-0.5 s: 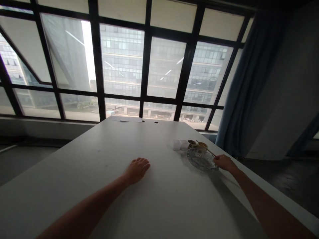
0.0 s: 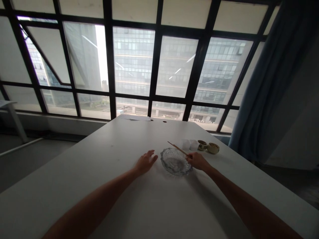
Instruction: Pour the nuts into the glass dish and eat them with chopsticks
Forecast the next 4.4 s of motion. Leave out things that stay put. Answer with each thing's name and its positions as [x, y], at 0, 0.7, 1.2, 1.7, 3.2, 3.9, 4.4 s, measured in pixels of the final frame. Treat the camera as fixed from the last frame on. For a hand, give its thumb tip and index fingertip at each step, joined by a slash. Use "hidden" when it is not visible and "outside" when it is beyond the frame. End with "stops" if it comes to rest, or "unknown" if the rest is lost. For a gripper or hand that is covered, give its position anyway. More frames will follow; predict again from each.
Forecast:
glass dish: [176, 162] [163, 165] stops
pair of wooden chopsticks: [181, 151] [175, 155] [186, 162] stops
small translucent plastic container: [186, 144] [186, 144] [186, 144] [185, 148] [166, 150] [176, 149] [176, 149]
left hand: [157, 157]/[155, 152] [152, 160]/[154, 150] stops
right hand: [187, 157]/[187, 161] [179, 157]/[175, 154] [181, 147]/[185, 146] [182, 149]/[188, 144] [170, 152]/[166, 143] [189, 145]/[192, 143] [189, 149]/[194, 147]

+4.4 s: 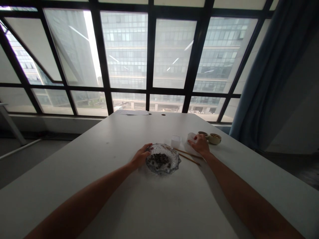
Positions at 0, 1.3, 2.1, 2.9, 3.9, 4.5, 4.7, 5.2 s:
small translucent plastic container: [192, 138] [162, 146] [193, 130] [183, 143] stops
small green ceramic cup: [203, 135] [203, 135] hidden [202, 137] [198, 144] [180, 136] [167, 146] [163, 148]
right hand: [189, 140]/[194, 138] [169, 149]/[155, 149] [188, 133]/[198, 125] [196, 140]/[199, 134] [196, 142]/[198, 138] [176, 145]/[175, 132] [170, 153]/[162, 140] [169, 148]/[155, 146]

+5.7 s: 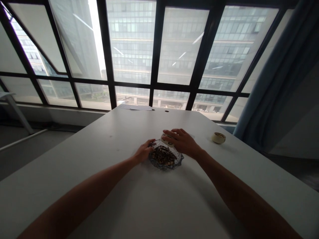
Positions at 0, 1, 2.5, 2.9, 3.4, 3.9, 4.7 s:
small green ceramic cup: [168, 139] [204, 140] [196, 142] stops
small green ceramic cup: [218, 138] [218, 138] [219, 139] [218, 140] [211, 142] [210, 130] [168, 141]
right hand: [173, 141]/[163, 135] [198, 141]/[205, 135] [219, 138]/[219, 140] [218, 143]/[219, 141] [209, 138]/[215, 141] [204, 132]/[209, 126] [174, 142]/[162, 139]

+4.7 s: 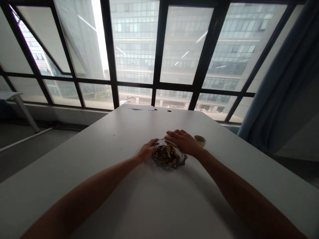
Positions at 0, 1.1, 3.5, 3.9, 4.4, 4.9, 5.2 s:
glass dish: [168, 155] [169, 155] [117, 141] stops
small translucent plastic container: [177, 138] [177, 138] [177, 138] [177, 138] [177, 138] [154, 132] [135, 127]
small translucent plastic container: [187, 140] [187, 140] [187, 140] [187, 140] [185, 140] [164, 131] [152, 127]
small green ceramic cup: [200, 141] [200, 141] [200, 141] [200, 141] [196, 143] [172, 136] [160, 132]
small green ceramic cup: [171, 141] [179, 137] [121, 126] stops
left hand: [156, 148]/[159, 139] [156, 148]/[159, 139] [103, 139]/[104, 133] stops
right hand: [177, 142]/[165, 138] [178, 140]/[175, 131] [118, 126]/[125, 122] [186, 127]/[189, 131] [188, 137]/[191, 134] unknown

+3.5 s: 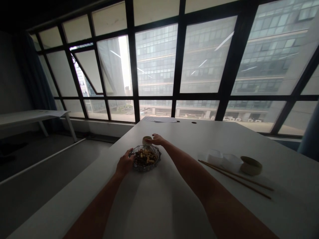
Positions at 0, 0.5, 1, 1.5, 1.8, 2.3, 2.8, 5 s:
glass dish: [146, 158] [144, 156] [145, 156] [146, 157] [147, 157] [146, 156] [146, 157] [140, 166]
small translucent plastic container: [216, 159] [216, 159] [216, 159] [189, 152] [170, 146] [152, 151] stops
small translucent plastic container: [231, 163] [231, 163] [226, 161] [195, 149] [180, 143] [176, 143] [172, 145] hidden
small green ceramic cup: [251, 166] [251, 166] [244, 166] [207, 154] [191, 149] [186, 147] [181, 146] [170, 141]
left hand: [133, 154]/[133, 148] [132, 153]/[132, 148] [132, 153]/[133, 149] [132, 154]/[133, 149] [132, 154]/[133, 148] [133, 154]/[134, 148] [133, 154]/[134, 148] [166, 165]/[167, 169]
right hand: [145, 141]/[151, 137] [225, 145]/[229, 149] [229, 157]/[232, 153] unknown

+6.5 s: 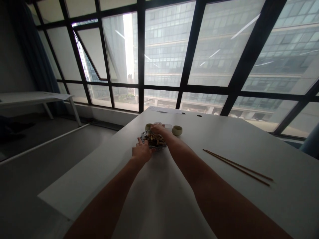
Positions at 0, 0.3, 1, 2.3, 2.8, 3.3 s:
pair of wooden chopsticks: [237, 167] [237, 167] [237, 167] [206, 152] [156, 130] [153, 132]

